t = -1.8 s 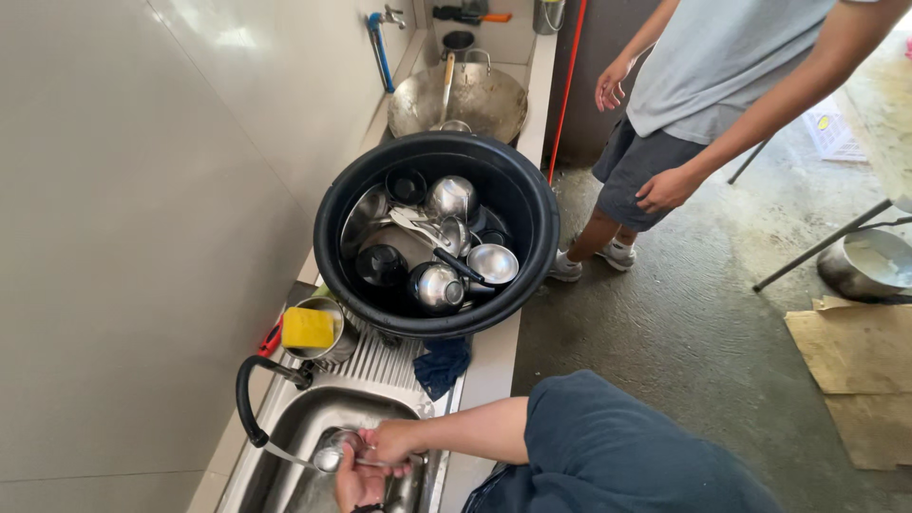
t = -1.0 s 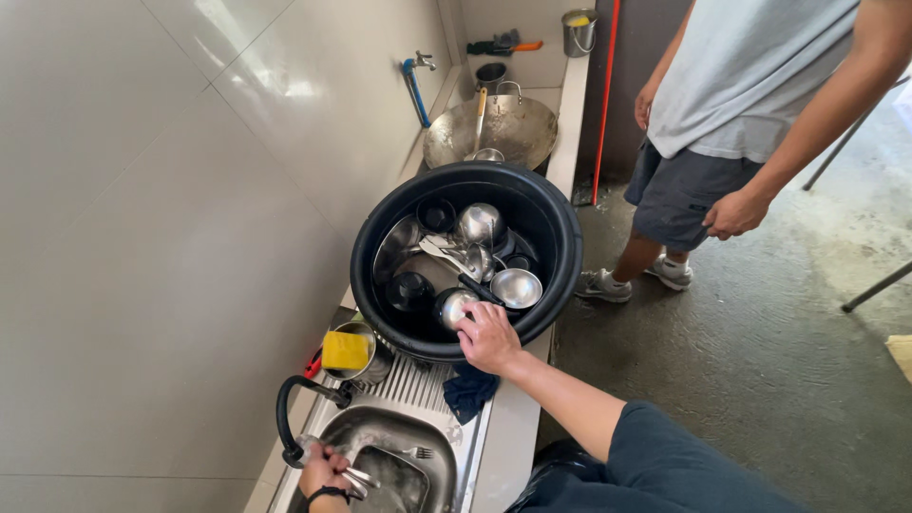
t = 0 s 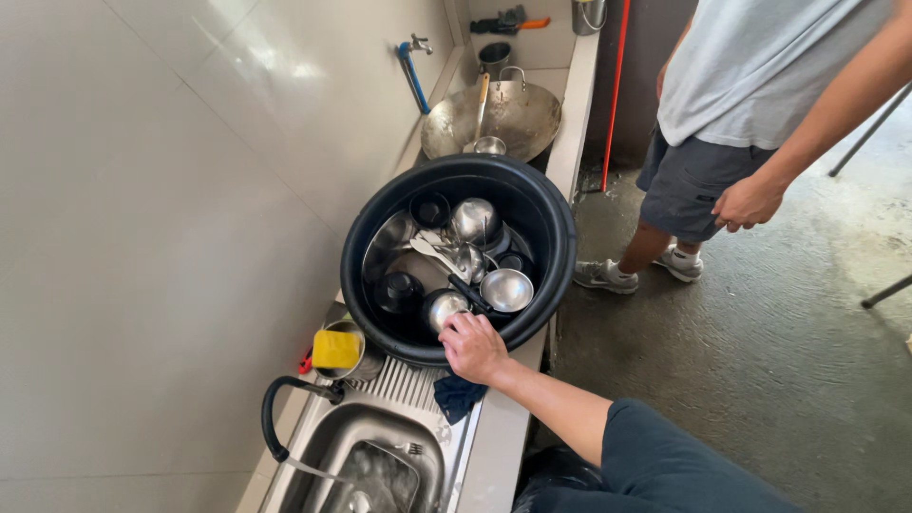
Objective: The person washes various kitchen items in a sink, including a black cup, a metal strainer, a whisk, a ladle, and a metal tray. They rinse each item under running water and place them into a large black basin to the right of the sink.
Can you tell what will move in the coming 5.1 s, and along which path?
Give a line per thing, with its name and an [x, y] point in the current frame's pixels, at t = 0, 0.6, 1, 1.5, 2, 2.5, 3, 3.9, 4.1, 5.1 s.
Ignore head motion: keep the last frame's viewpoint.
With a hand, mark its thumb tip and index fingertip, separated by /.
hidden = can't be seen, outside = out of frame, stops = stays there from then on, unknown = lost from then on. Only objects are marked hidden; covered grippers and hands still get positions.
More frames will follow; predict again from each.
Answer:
first bunch of metal spoons: [359, 502] [291, 489] [291, 484] [322, 454] [357, 452] [366, 447] [264, 509] [318, 484] [356, 432] [425, 317]
left hand: [324, 472]/[339, 478] [285, 451]/[295, 451] [297, 451]/[303, 447] [313, 440]/[315, 432] [331, 425]/[334, 418] [336, 417]/[345, 415] [270, 506]/[271, 502] [305, 474]/[310, 474] [316, 476]/[326, 479] outside
right hand: [446, 344]/[443, 341] [437, 354]/[436, 351] [442, 354]/[440, 352] [445, 354]/[443, 351] [444, 360]/[442, 357] [406, 460]/[395, 442] outside [345, 494]/[356, 504] [387, 430]/[396, 434] [343, 490]/[351, 473]

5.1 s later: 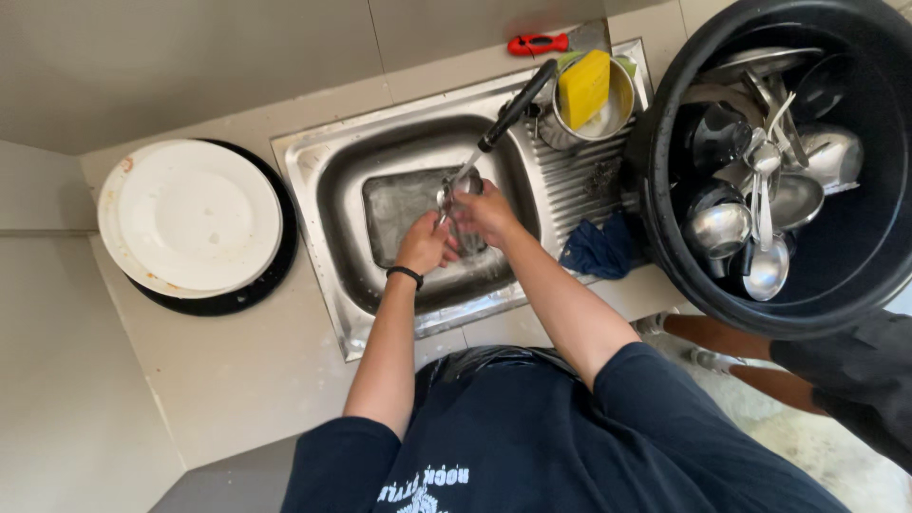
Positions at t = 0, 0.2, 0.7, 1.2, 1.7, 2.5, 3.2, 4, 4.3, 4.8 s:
second bunch of metal cutlery: [453, 198] [452, 189] [434, 189] [418, 157] [417, 144] [417, 179] [457, 177] [788, 194] [774, 164] [774, 164]
metal spoons: hidden hidden hidden hidden hidden hidden hidden [449, 178] [452, 170] [473, 176]
left hand: [447, 224]/[450, 225] [436, 212]/[435, 217] [438, 189]/[448, 203] [401, 167]/[425, 185] [439, 148]/[452, 155] [363, 135]/[387, 140] [409, 197]/[396, 189] [444, 188]/[443, 197] [457, 181]/[458, 183] [445, 151]/[465, 163]
right hand: [457, 192]/[464, 186] [460, 183]/[457, 188] [441, 157]/[441, 158] [437, 156]/[451, 146] [427, 156]/[436, 145] [429, 222]/[419, 216] [470, 206]/[460, 209] [765, 234]/[798, 217] [481, 223]/[483, 207] [493, 215]/[484, 232]

